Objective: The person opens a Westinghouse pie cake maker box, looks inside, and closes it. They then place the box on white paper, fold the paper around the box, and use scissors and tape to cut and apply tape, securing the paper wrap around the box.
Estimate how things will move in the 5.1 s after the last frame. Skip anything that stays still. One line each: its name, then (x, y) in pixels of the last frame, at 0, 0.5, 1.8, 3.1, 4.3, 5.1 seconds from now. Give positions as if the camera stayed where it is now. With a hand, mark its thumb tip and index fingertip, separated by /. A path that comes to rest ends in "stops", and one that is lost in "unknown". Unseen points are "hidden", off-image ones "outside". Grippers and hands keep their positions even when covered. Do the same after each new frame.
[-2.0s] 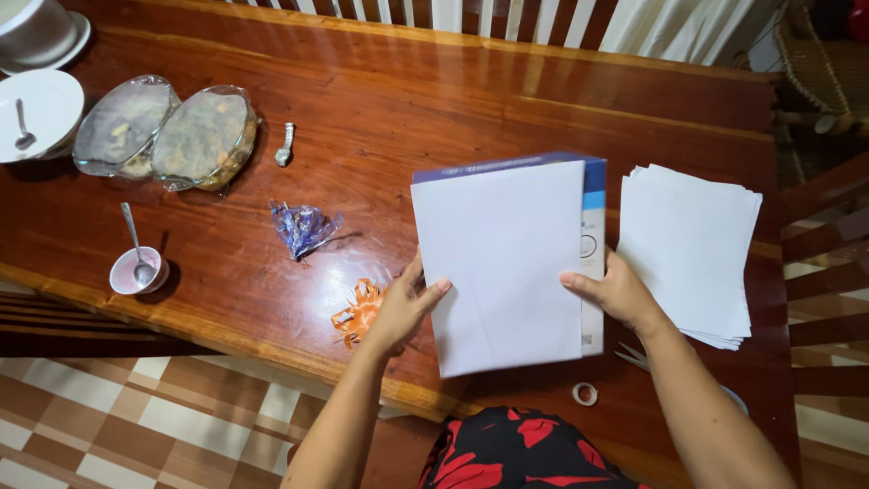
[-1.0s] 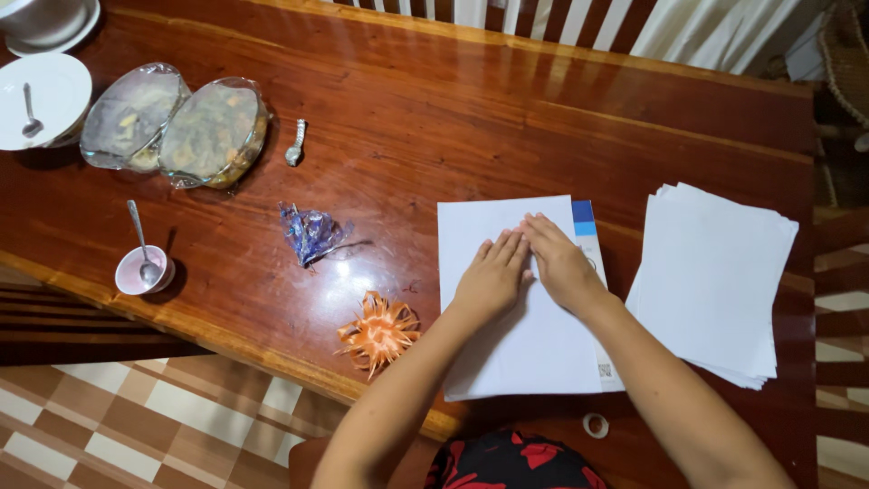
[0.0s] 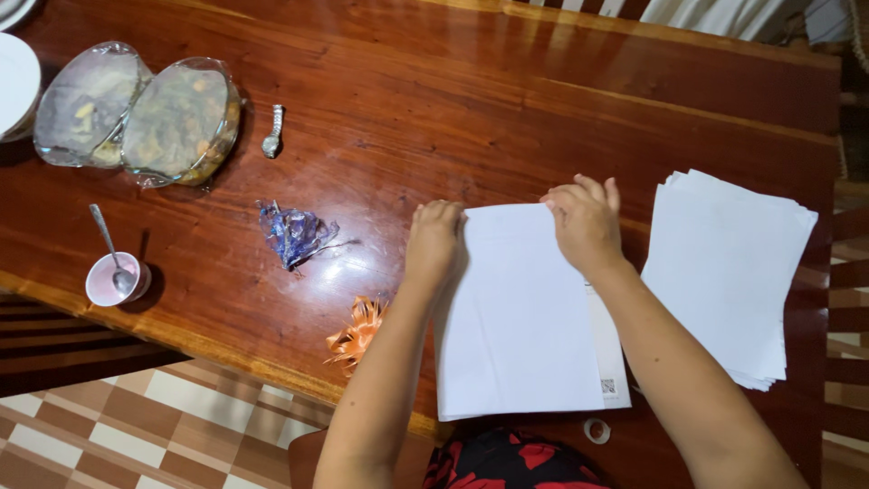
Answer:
blue-handled scissors: (662, 401) (662, 401) (670, 409) (674, 409) (732, 426) (719, 438)
small tape roll: (596, 431) (596, 431) hidden (637, 420) (637, 418) (628, 423)
left hand: (466, 212)/(464, 202) (433, 211)/(404, 174) (560, 417)/(560, 413) (629, 408)/(623, 409) (630, 417)/(625, 388) (623, 426)/(629, 401)
right hand: (545, 198)/(541, 199) (613, 237)/(611, 215) (678, 456)/(689, 414) (628, 422)/(628, 387) (732, 475)/(711, 415) (730, 482)/(708, 425)

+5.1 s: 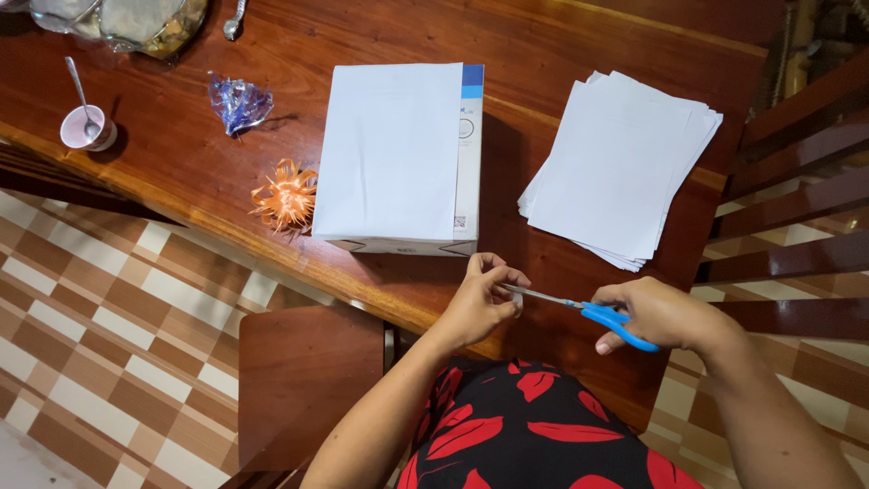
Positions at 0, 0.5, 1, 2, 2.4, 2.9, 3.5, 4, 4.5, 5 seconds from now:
blue-handled scissors: (582, 307) (568, 310) (592, 279) (602, 294) stops
small tape roll: (513, 299) (513, 303) (507, 302) (494, 300) stops
small piece of tape: hidden hidden hidden (498, 231) (479, 145) (436, 93) (439, 120) stops
left hand: (514, 307)/(523, 286) (517, 312)/(527, 292) (498, 300)/(520, 276) (483, 285)/(495, 231) (422, 155)/(421, 108) (419, 115)/(424, 105) (420, 117)/(421, 109) (421, 116)/(422, 108) (418, 115)/(419, 104) (415, 122)/(423, 105)
right hand: (595, 355)/(594, 315) (574, 362)/(584, 317) (597, 325)/(616, 291) (513, 240)/(505, 230) (480, 146)/(482, 143) (438, 86)/(443, 94) (441, 112)/(445, 125) stops

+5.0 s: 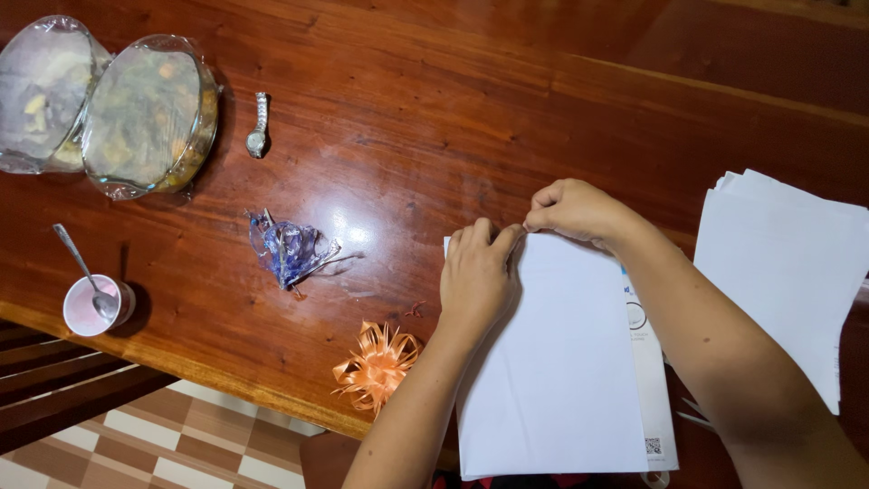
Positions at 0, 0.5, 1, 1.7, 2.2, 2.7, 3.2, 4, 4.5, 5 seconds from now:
white paper sheet: (783, 280) (783, 280) (783, 280) (783, 280) (783, 280) (783, 280) (783, 280) (783, 280) (756, 293) (741, 294)
left hand: (513, 251)/(521, 229) (510, 250)/(516, 231) (509, 252)/(516, 234) (508, 254)/(520, 230) (500, 249)/(513, 230) (490, 252)/(494, 206) (486, 268)/(456, 226) (652, 392)/(636, 345) (650, 299)/(642, 285) (664, 291)/(661, 302)
right hand: (529, 226)/(539, 233) (526, 228)/(533, 233) (526, 231)/(534, 235) (524, 237)/(542, 226) (527, 236)/(532, 239) (547, 252)/(548, 218) (548, 283)/(566, 233) (639, 309)/(663, 299) (660, 310)/(666, 310) (649, 326)/(660, 331)

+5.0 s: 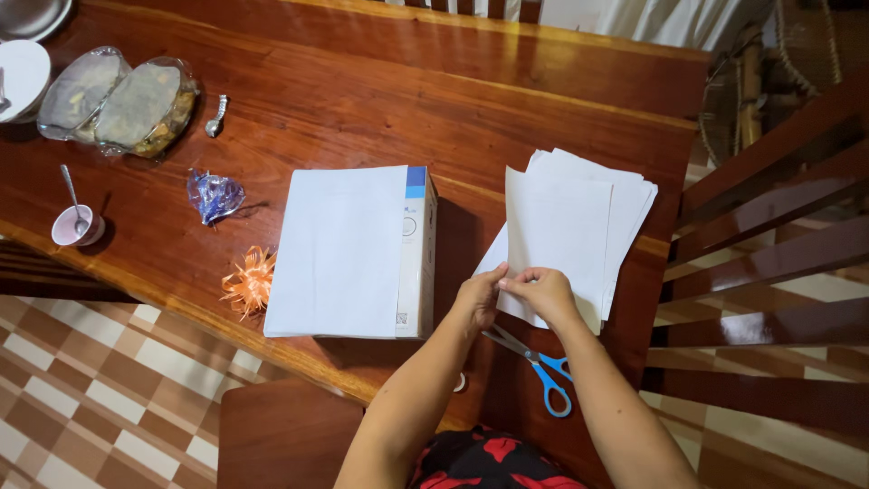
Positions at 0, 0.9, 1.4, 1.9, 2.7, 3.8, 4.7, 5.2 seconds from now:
white paper sheet: (557, 244) (558, 241) (557, 242) (808, 30) (375, 215) (381, 246) stops
left hand: (510, 250)/(515, 264) (515, 261)/(514, 271) (528, 285)/(524, 253) (553, 310)/(554, 274) (350, 245)/(344, 232) (347, 259)/(327, 236) (420, 270)/(423, 233) (450, 265)/(450, 233)
right hand: (493, 277)/(508, 286) (506, 277)/(511, 285) (548, 241)/(560, 244) outside (430, 281)/(438, 259) (436, 307)/(447, 282) (437, 309)/(446, 283) (438, 314)/(444, 285)

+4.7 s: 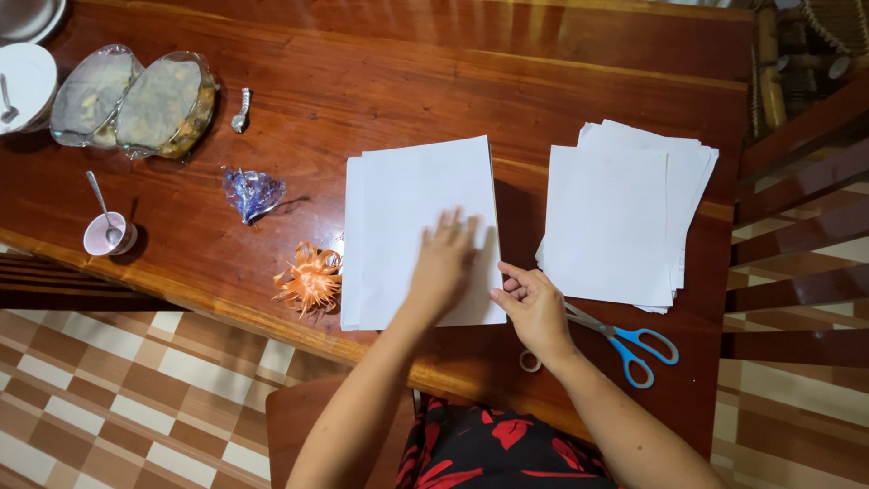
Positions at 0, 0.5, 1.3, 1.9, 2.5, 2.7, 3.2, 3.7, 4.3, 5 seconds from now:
white paper sheet: (429, 234) (428, 234) (426, 232) (431, 236) (433, 241) (436, 238) (445, 238) stops
left hand: (471, 254)/(472, 216) (501, 248)/(498, 215) (503, 249)/(498, 214) (502, 254)/(496, 222) (518, 296)/(500, 253) (534, 323)/(509, 272) (516, 333)/(485, 284) (445, 336)/(425, 309) (506, 322)/(511, 281) (503, 320)/(493, 267)
right hand: (493, 292)/(499, 265) (494, 297)/(498, 268) (498, 307)/(500, 271) (483, 199)/(481, 163) (483, 172)/(480, 142) (484, 162)/(479, 136) (490, 152)/(485, 145) (492, 149)/(489, 140) (488, 151)/(491, 132) (507, 299)/(501, 261)

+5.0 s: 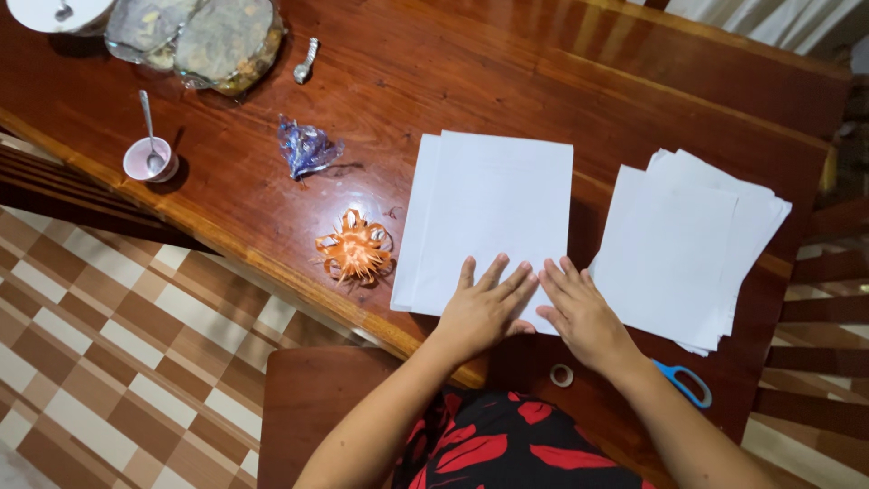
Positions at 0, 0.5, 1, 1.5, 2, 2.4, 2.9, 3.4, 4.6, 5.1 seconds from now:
left hand: (532, 329)/(531, 275) (503, 327)/(524, 298) (419, 314)/(442, 295) (541, 347)/(550, 331) (498, 335)/(504, 321) (432, 320)/(436, 309) (414, 314)/(417, 302) (421, 323)/(421, 306) (551, 380)/(550, 366) (550, 373)/(543, 367)
right hand: (540, 309)/(541, 270) (540, 333)/(541, 310) (540, 332)/(542, 317) (559, 328)/(554, 313) (551, 334)/(553, 318) (551, 336)/(553, 320) (561, 331)/(554, 315) (571, 330)/(569, 308) (558, 374)/(560, 364) (553, 362)/(552, 355)

